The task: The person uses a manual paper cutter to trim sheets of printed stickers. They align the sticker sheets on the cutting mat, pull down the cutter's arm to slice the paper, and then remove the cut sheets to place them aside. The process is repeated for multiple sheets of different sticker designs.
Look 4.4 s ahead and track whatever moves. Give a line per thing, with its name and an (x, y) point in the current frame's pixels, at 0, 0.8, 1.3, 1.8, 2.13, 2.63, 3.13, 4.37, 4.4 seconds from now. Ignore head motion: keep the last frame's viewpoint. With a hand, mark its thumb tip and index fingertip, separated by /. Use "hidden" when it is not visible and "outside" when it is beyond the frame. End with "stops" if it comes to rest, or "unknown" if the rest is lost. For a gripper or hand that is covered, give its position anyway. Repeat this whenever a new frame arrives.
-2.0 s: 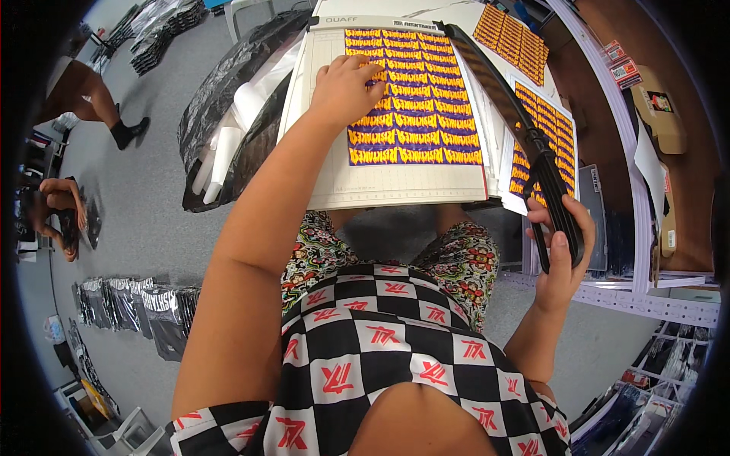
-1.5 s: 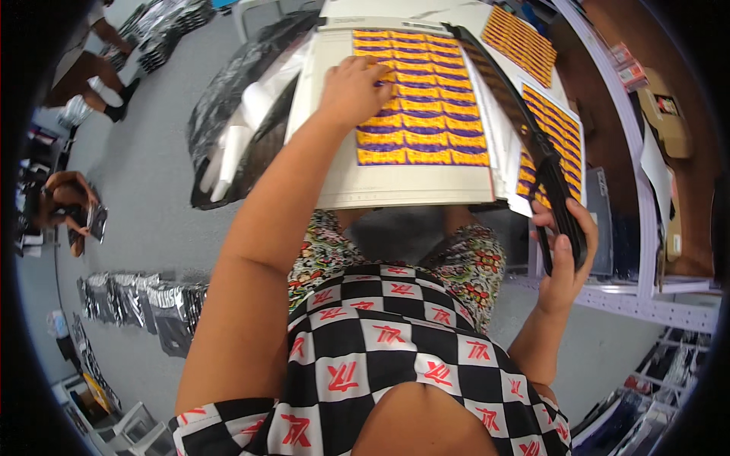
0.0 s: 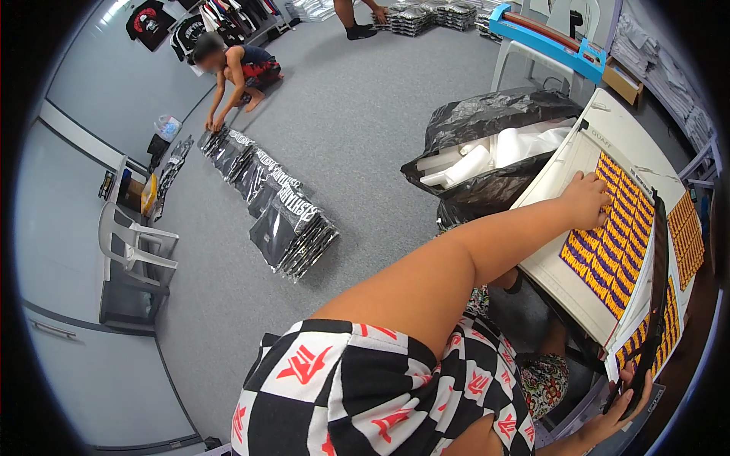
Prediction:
black paper cutter arm: (659, 294) (658, 295) (658, 297) (658, 306) (655, 316) (650, 316) (646, 317) (632, 323) (632, 324)
right hand: (634, 391)/(650, 370) (636, 390)/(650, 371) (634, 392)/(648, 373) (627, 392)/(645, 371) (624, 393)/(641, 373) (612, 394)/(631, 375) (604, 394)/(623, 378) (584, 393)/(604, 382) (584, 393)/(604, 382)

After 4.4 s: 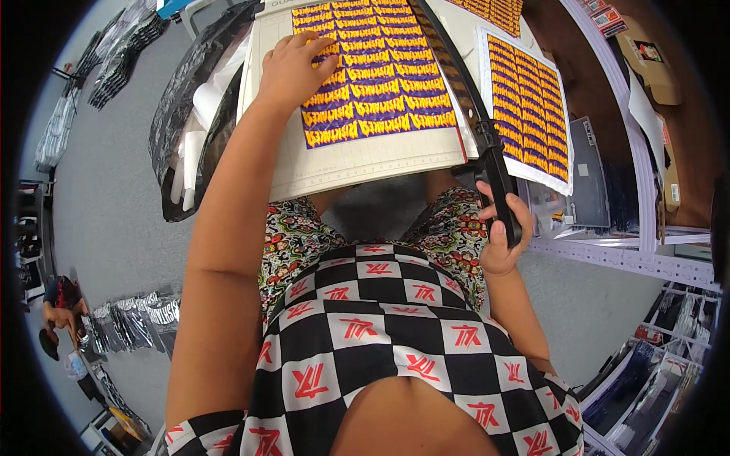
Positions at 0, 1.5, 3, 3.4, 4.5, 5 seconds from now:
black paper cutter arm: (479, 117) (476, 127) (450, 111) stops
orange and purple sticker sheet: (371, 68) (373, 78) (361, 75) (367, 75) (353, 96) outside
left hand: (331, 58)/(326, 40) (329, 56)/(323, 39) (435, 85)/(423, 53) (436, 84)/(425, 52) (290, 51)/(298, 36) (273, 97)/(280, 79)
right hand: (497, 224)/(509, 194) (486, 224)/(499, 199) (472, 133)/(506, 80) (470, 136)/(506, 86) (393, 183)/(379, 156) (641, 53)/(637, 40)

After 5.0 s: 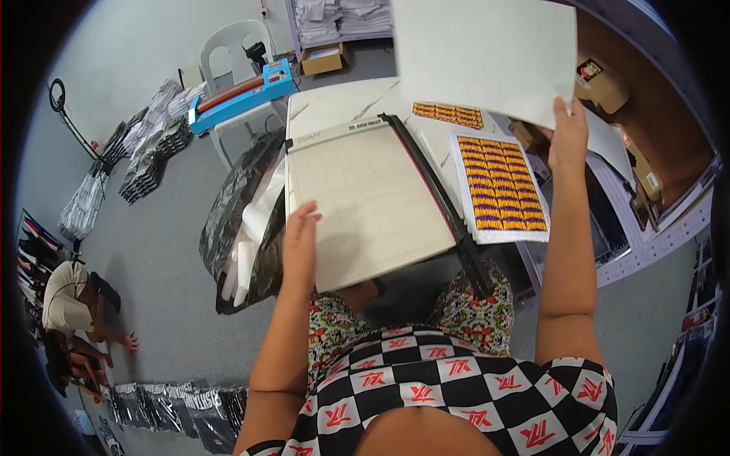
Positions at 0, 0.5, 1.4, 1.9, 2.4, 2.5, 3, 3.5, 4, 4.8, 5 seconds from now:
orange and purple sticker sheet: (485, 55) (446, 101) stops
orange and purple sticker sheet with white border: (501, 184) (501, 184) (502, 193) (508, 183) (544, 177) (544, 177) (565, 129) (501, 97) (415, 72) (357, 154) (368, 185)
white grid-lined backing sheet: hidden hidden hidden (495, 207) (536, 177) (537, 177) (553, 129) (511, 133) (465, 149) (606, 122) (599, 138)
left hand: (311, 219)/(313, 206) (357, 250)/(365, 240) (353, 238)/(360, 232) (360, 224)/(366, 214) (512, 156)/(519, 136) (522, 157)/(527, 142) (571, 108)/(556, 92) (559, 50)/(519, 35) (406, 11)/(393, 30) (330, 179)/(328, 178) (365, 228)/(365, 225)
right hand: (555, 97)/(552, 85) (466, 117)/(459, 109) (501, 263)/(498, 224) (516, 218)/(518, 215) (561, 186)/(567, 179) (560, 185)/(568, 174) (587, 147)/(614, 123) (591, 138)/(611, 109) (579, 143)/(570, 127) (642, 174)/(641, 162) (637, 178)/(634, 167)

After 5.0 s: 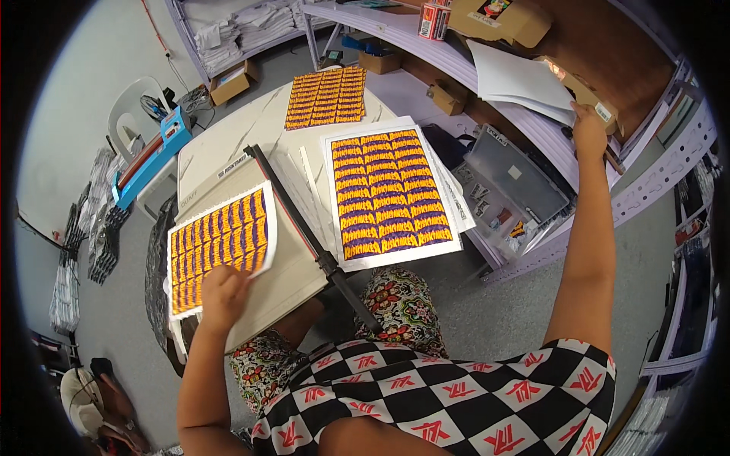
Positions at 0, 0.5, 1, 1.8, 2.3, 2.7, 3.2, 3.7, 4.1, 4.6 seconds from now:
black paper cutter arm: (311, 239) (311, 239) (298, 219) (287, 219) (287, 223) (288, 224) (294, 227) (304, 231) (310, 232) (317, 233)
orange and purple sticker sheet with white border: (219, 249) (236, 272) (239, 269) (239, 225) stops
left hand: (248, 279)/(244, 278) (256, 269)/(244, 248) (263, 263)/(248, 241) (262, 209)/(248, 194) (263, 209)/(247, 194) unknown
right hand: (581, 115)/(575, 102) (451, 256)/(440, 227) (346, 310)/(346, 257) (330, 292)/(332, 252) (343, 303)/(341, 268) (343, 303)/(342, 268) (355, 312)/(352, 281) (363, 314)/(360, 288) (369, 315)/(363, 290) (372, 313)/(369, 294)

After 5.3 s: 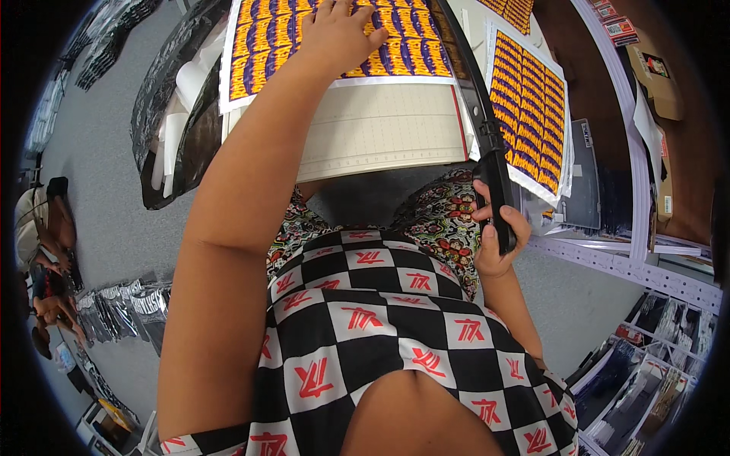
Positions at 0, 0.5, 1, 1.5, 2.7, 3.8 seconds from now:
black paper cutter arm: (482, 109) (481, 110) (530, 84) (532, 83) (530, 111) (517, 82)
orange and purple sticker sheet with white border: (336, 39) (338, 39) (337, 49) (367, 62) (337, 27) hidden
left hand: (382, 28)/(364, 5) (379, 28)/(363, 5) (379, 41)/(359, 16) (327, 47)/(314, 26) (336, 36)/(333, 13) unknown
right hand: (487, 226)/(502, 208) (483, 227)/(501, 207) (565, 218)/(577, 165) (566, 212)/(578, 159) (521, 208)/(536, 164) (549, 208)/(555, 164)

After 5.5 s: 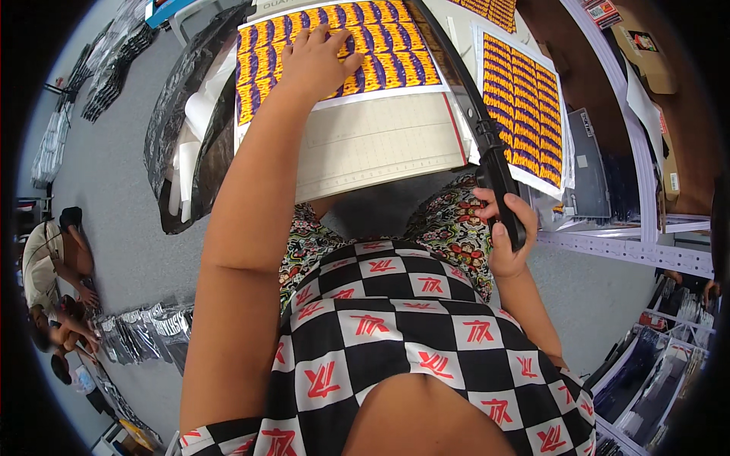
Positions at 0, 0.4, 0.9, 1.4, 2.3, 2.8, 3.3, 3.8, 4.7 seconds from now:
black paper cutter arm: (479, 116) (478, 121) (476, 121) (453, 118) (453, 108) stops
orange and purple sticker sheet with white border: (336, 55) (337, 55) (338, 56) (334, 58) (323, 49) stops
right hand: (496, 226)/(506, 195) (492, 225)/(502, 199) (490, 225)/(501, 198) (459, 226)/(459, 206) (450, 214)/(458, 194) unknown

